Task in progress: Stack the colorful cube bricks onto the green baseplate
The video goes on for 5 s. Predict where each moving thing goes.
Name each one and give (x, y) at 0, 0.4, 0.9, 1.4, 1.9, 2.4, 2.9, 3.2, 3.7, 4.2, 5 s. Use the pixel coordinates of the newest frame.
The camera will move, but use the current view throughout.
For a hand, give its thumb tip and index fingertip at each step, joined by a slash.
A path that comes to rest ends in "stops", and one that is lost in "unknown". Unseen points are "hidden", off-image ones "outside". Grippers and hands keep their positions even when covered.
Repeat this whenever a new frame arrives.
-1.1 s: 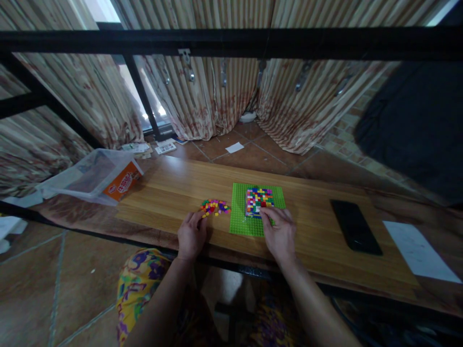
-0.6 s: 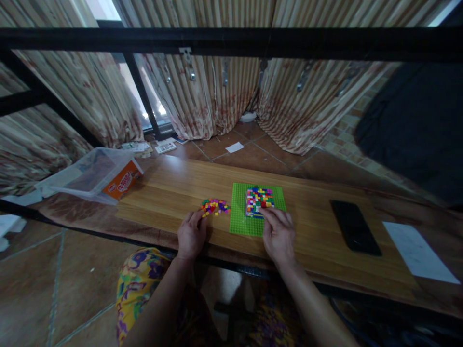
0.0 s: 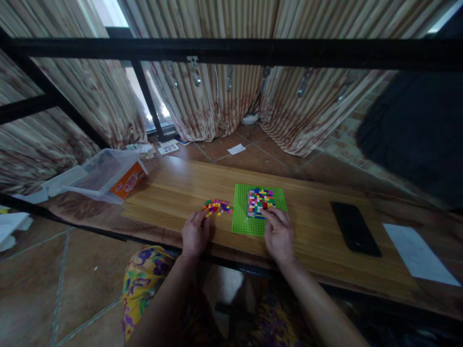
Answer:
left hand: (208, 218)/(209, 213) (208, 219)/(210, 214) (209, 221)/(212, 215) (208, 223)/(211, 214) (202, 214)/(202, 205) (215, 190)/(218, 186) (225, 198)/(222, 208) (227, 202)/(226, 206) (221, 199)/(221, 197) (200, 205)/(203, 207) (206, 209)/(210, 208)
right hand: (269, 218)/(258, 210) (258, 225)/(249, 216) (229, 210)/(224, 206) (226, 204)/(224, 206) (227, 210)/(222, 211) (226, 208)/(221, 209) (228, 207)/(223, 205) (223, 207)/(221, 207) (225, 208)/(222, 206) (227, 207)/(221, 205) (222, 206)/(218, 205)

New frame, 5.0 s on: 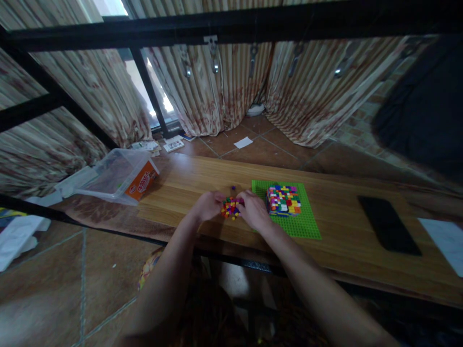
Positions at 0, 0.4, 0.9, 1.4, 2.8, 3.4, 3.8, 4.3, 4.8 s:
left hand: (224, 208)/(228, 207) (239, 199)/(239, 203) (228, 196)/(226, 197) (224, 203)/(226, 207) (219, 197)/(223, 201) (237, 192)/(238, 192) (240, 195)/(238, 192) (239, 197)/(240, 199) (228, 205)/(233, 207)
right hand: (239, 204)/(235, 203) (239, 197)/(239, 197) (242, 204)/(239, 205) (233, 200)/(233, 202) (237, 200)/(235, 202) (234, 189)/(233, 188) (239, 188)/(238, 188) (239, 191)/(237, 193) (241, 205)/(237, 205)

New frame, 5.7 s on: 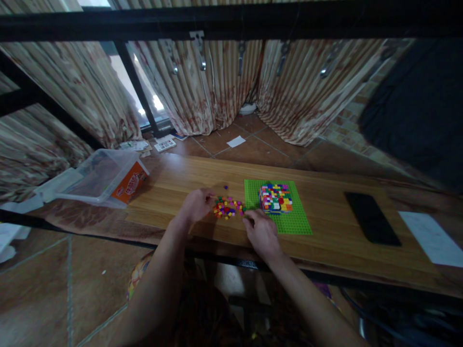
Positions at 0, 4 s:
left hand: (213, 199)/(217, 200) (233, 204)/(234, 208)
right hand: (247, 218)/(244, 216) (292, 208)/(289, 206)

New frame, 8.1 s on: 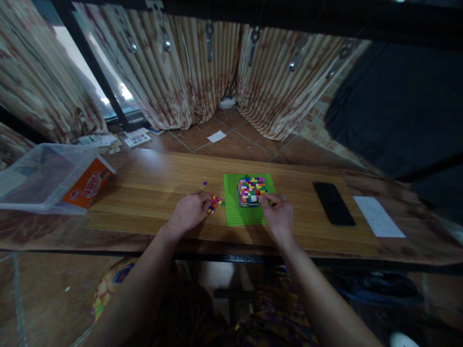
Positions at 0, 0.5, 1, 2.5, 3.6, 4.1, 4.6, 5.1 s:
right hand: (261, 196)/(258, 198) (261, 195)/(261, 197) (262, 193)/(259, 196) (232, 209)/(225, 207) (262, 194)/(258, 193) (260, 192)/(260, 193) (263, 192)/(262, 194) (225, 206)/(218, 205)

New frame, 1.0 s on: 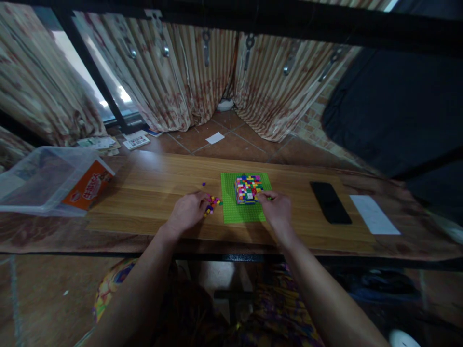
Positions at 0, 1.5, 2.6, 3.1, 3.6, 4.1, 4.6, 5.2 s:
left hand: (209, 201)/(210, 202) (198, 197)/(202, 199) (200, 198)/(203, 198) (200, 198)/(204, 198) (199, 198)/(203, 199) stops
right hand: (260, 193)/(257, 196) (231, 209)/(224, 207) (260, 193)/(257, 193) (258, 192)/(258, 193) (261, 191)/(260, 193) (224, 205)/(217, 205) (211, 200)/(206, 202) (230, 211)/(223, 210)

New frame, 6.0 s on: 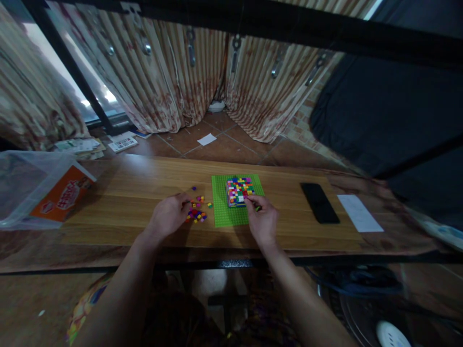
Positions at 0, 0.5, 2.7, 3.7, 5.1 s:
left hand: (188, 205)/(193, 203) (188, 204)/(192, 204) (187, 205)/(192, 204) (176, 200)/(183, 197) unknown
right hand: (247, 199)/(245, 199) (250, 201)/(246, 200) (205, 222)/(202, 225) (199, 205)/(196, 209) (248, 199)/(246, 201)

